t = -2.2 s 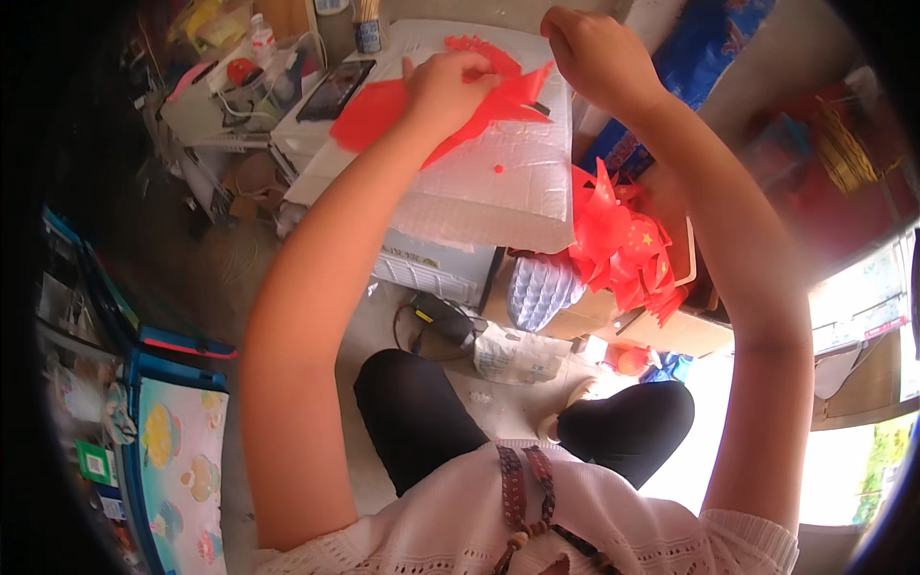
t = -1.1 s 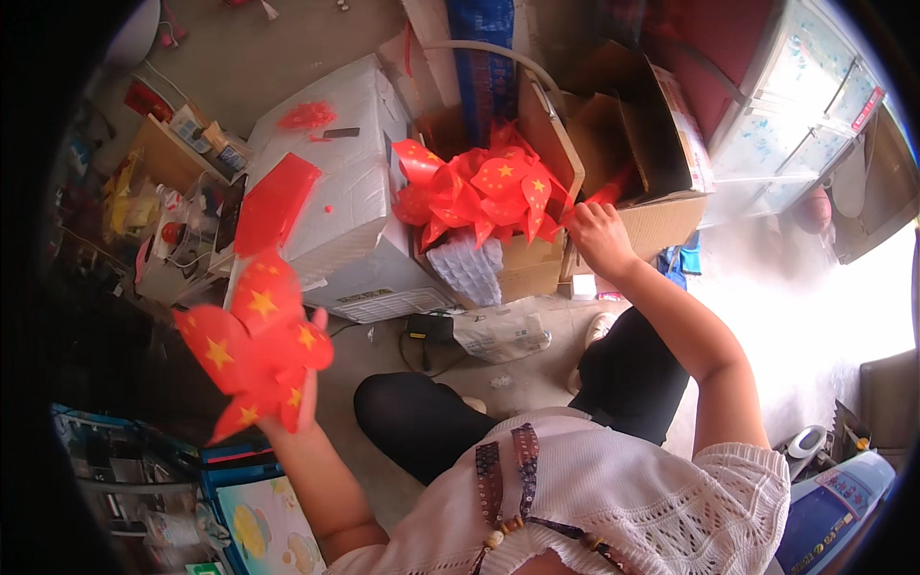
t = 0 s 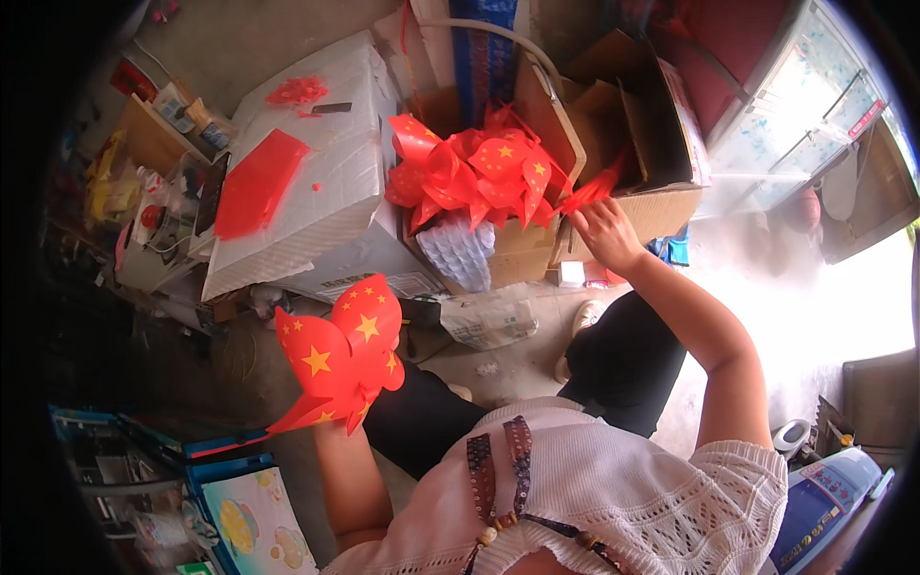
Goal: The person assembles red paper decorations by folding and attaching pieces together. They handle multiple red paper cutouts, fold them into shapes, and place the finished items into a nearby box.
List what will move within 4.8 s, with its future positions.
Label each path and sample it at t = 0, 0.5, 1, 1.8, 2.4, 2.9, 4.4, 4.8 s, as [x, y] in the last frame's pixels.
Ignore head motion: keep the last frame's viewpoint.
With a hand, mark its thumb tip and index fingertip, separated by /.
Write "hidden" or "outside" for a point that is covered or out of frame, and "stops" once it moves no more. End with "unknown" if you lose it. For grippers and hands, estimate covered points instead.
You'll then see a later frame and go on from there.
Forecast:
red pinwheel with yellow stars: [342, 359] [364, 353] [394, 350] [391, 353] [396, 351] [399, 346] [458, 346] [454, 377]
bundle of red plastic sticks: [592, 191] [589, 194] [630, 139] [622, 102] [588, 195] stops
single red plastic stick: hidden hidden hidden [643, 23] [627, 34] [611, 40] [551, 313] [541, 315]
left hand: [309, 342]/[338, 304] [335, 333]/[365, 297] [350, 346]/[379, 310] [355, 347]/[385, 312] [364, 352]/[394, 317] [369, 341]/[400, 305] [308, 336]/[307, 292] [454, 352]/[466, 306]
right hand: [587, 229]/[576, 213] [577, 239]/[565, 226] [647, 93]/[645, 87] outside outside outside [515, 354]/[473, 334] [502, 341]/[472, 337]

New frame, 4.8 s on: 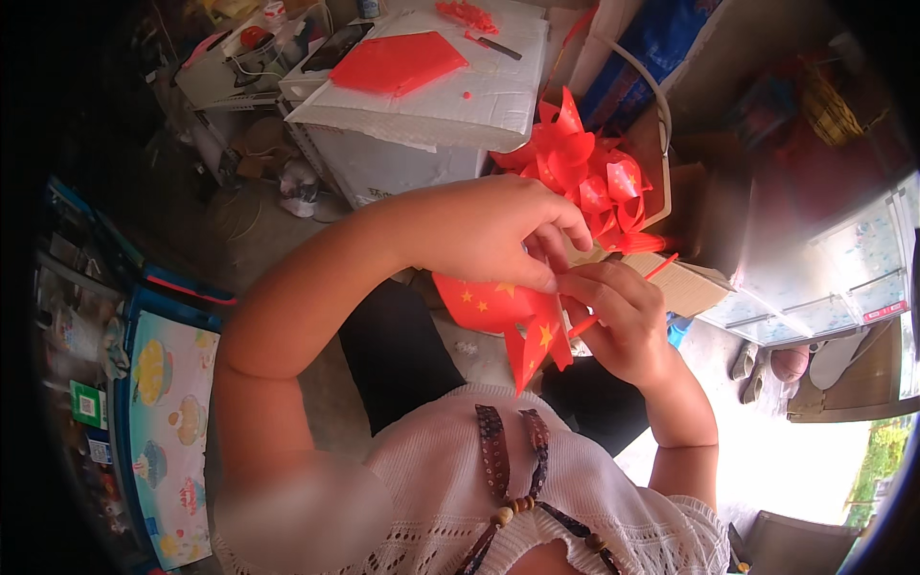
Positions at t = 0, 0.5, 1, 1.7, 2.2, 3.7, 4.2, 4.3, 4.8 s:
red pinwheel with yellow stars: [523, 310] [524, 307] [517, 312] [522, 314] [857, 129] [571, 163] stops
single red plastic stick: [624, 293] [643, 292] [644, 292] [745, 253] [802, 227] hidden hidden hidden hidden
left hand: [548, 284]/[569, 255] [543, 274]/[553, 256] [529, 281]/[539, 266] [527, 292]/[543, 280] [433, 164]/[442, 118] [374, 78]/[378, 67] [399, 86]/[405, 74] [392, 80]/[400, 69] [362, 61]/[355, 64]
right hand: [573, 302]/[565, 281] [607, 285]/[611, 277] [586, 281]/[593, 273] [560, 296]/[560, 293] [839, 206]/[839, 190] [666, 165]/[660, 159] [503, 56]/[501, 54] [484, 45]/[486, 45] [485, 43]/[483, 42]

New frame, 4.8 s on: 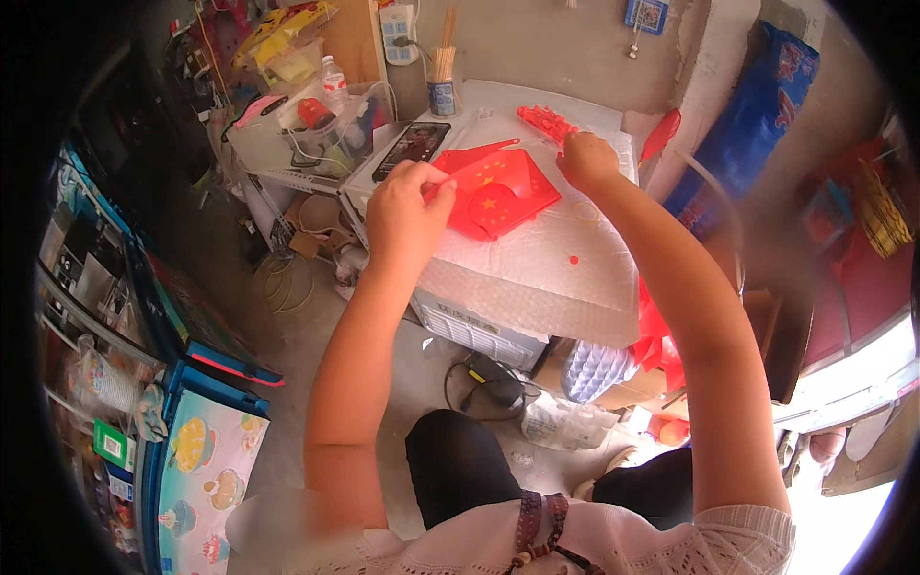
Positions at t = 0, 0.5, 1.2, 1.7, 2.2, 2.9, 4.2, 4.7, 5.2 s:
red die-cut pinwheel sheet: [482, 180] [482, 182] [551, 238] [644, 357] [676, 365] [707, 368] [607, 433] [591, 418] [584, 420]
small red plastic connector pin: hidden [573, 129] [617, 251] [660, 326] [672, 333] [682, 371] [593, 345] [594, 346] hidden
left hand: [451, 189]/[443, 189] [507, 204]/[500, 200] [445, 225]/[460, 188] [512, 334]/[535, 265] [574, 400]/[614, 346] [549, 479]/[520, 474] [555, 401]/[566, 350] [576, 396]/[575, 352] [577, 406]/[578, 370]
right hand: [571, 159]/[568, 156] [570, 137]/[570, 129] [659, 269]/[660, 262] [678, 339]/[682, 326] [700, 351]/[688, 336] [665, 375]/[692, 383] [657, 457]/[680, 455] [624, 485]/[634, 485] [642, 455]/[652, 424]

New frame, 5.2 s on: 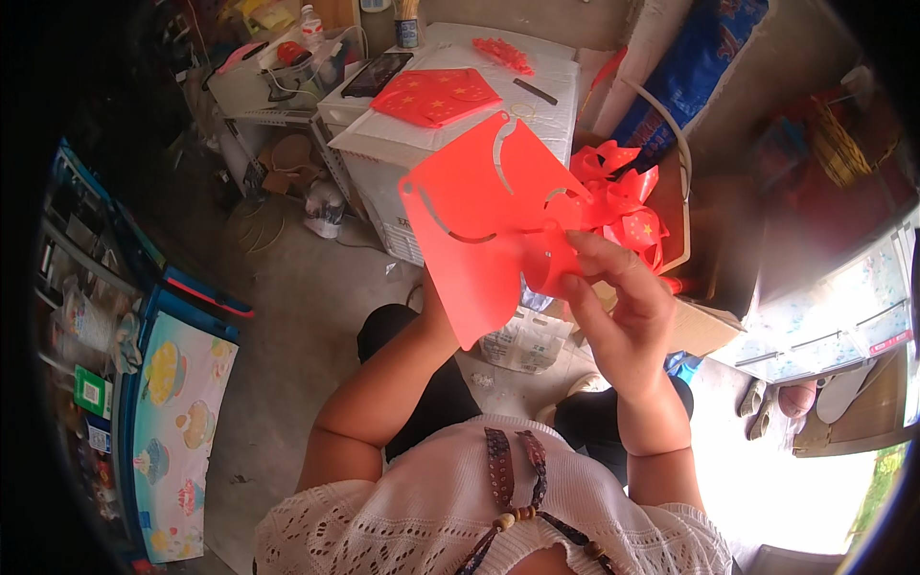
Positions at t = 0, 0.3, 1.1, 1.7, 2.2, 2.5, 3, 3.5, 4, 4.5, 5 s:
red die-cut pinwheel sheet: [499, 227] [496, 229] [513, 204] [519, 210] [521, 212] [521, 214] [528, 211] [561, 202] [549, 208] stops
left hand: [509, 257]/[508, 222] [508, 253]/[506, 217] [539, 295]/[532, 233] [496, 226]/[498, 194] [508, 240]/[507, 210] [506, 238]/[507, 205] [470, 252]/[510, 200] [555, 350]/[541, 215] [511, 237]/[523, 215] [510, 219]/[515, 196] [522, 230]/[523, 198]
right hand: [568, 285]/[569, 241] [568, 283]/[560, 240] [546, 244]/[555, 232] [564, 314]/[563, 303] [581, 274]/[587, 254] [586, 276]/[582, 252] [565, 282]/[558, 252] [537, 271]/[543, 240] [538, 271]/[537, 261] [560, 298]/[560, 290] [571, 268]/[577, 257]

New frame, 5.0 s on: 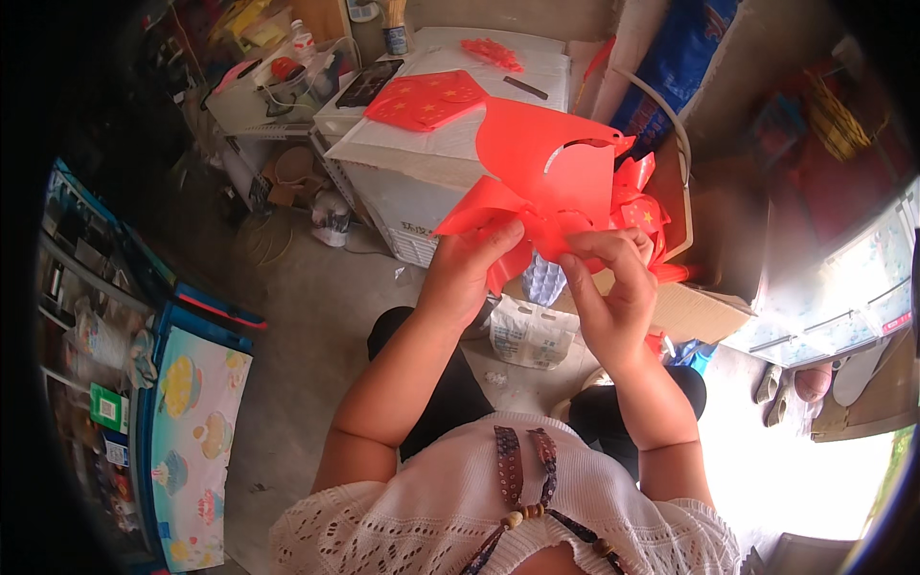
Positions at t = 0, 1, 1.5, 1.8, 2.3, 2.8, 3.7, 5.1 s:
red die-cut pinwheel sheet: [535, 198] [537, 198] [528, 211] [535, 210] [540, 209] [545, 198] [521, 210] [549, 217]
left hand: [514, 225]/[515, 194] [518, 237]/[518, 203] [505, 224]/[507, 195] [518, 228]/[516, 200] [519, 238]/[523, 212] [501, 321]/[533, 193] [492, 213]/[498, 189] [540, 245]/[530, 213]
right hand: [566, 260]/[570, 248] [540, 258]/[537, 237] [574, 296]/[566, 282] [575, 269]/[575, 260] [569, 255]/[561, 239] [562, 245]/[559, 225] [587, 287]/[575, 261] [556, 258]/[556, 239]

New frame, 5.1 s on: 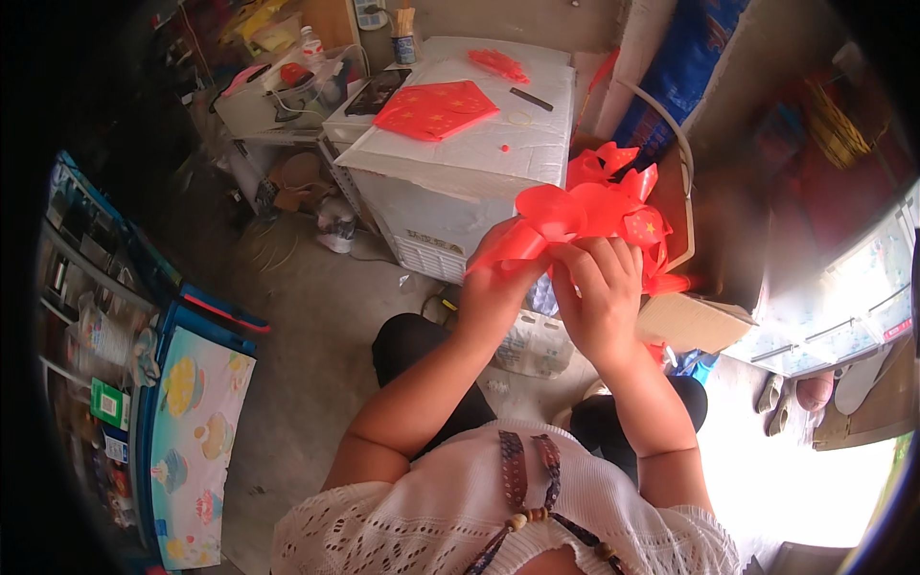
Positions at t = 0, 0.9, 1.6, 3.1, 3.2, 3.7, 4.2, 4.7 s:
red die-cut pinwheel sheet: [553, 227] [557, 266] [533, 268] [485, 266] [486, 267] [486, 266] [487, 262] [406, 177]
left hand: [544, 254]/[536, 223] [550, 279]/[550, 262] [522, 279]/[510, 277] [470, 288]/[475, 275] [474, 287]/[479, 274] [481, 291]/[483, 275] [484, 276]/[477, 266] [393, 176]/[384, 172]
right hand: [560, 267]/[560, 248] [565, 281]/[566, 272] [537, 281]/[551, 278] [477, 311]/[475, 235] [481, 309]/[477, 236] [476, 317]/[481, 233] [496, 311]/[478, 219] [528, 152]/[522, 137]

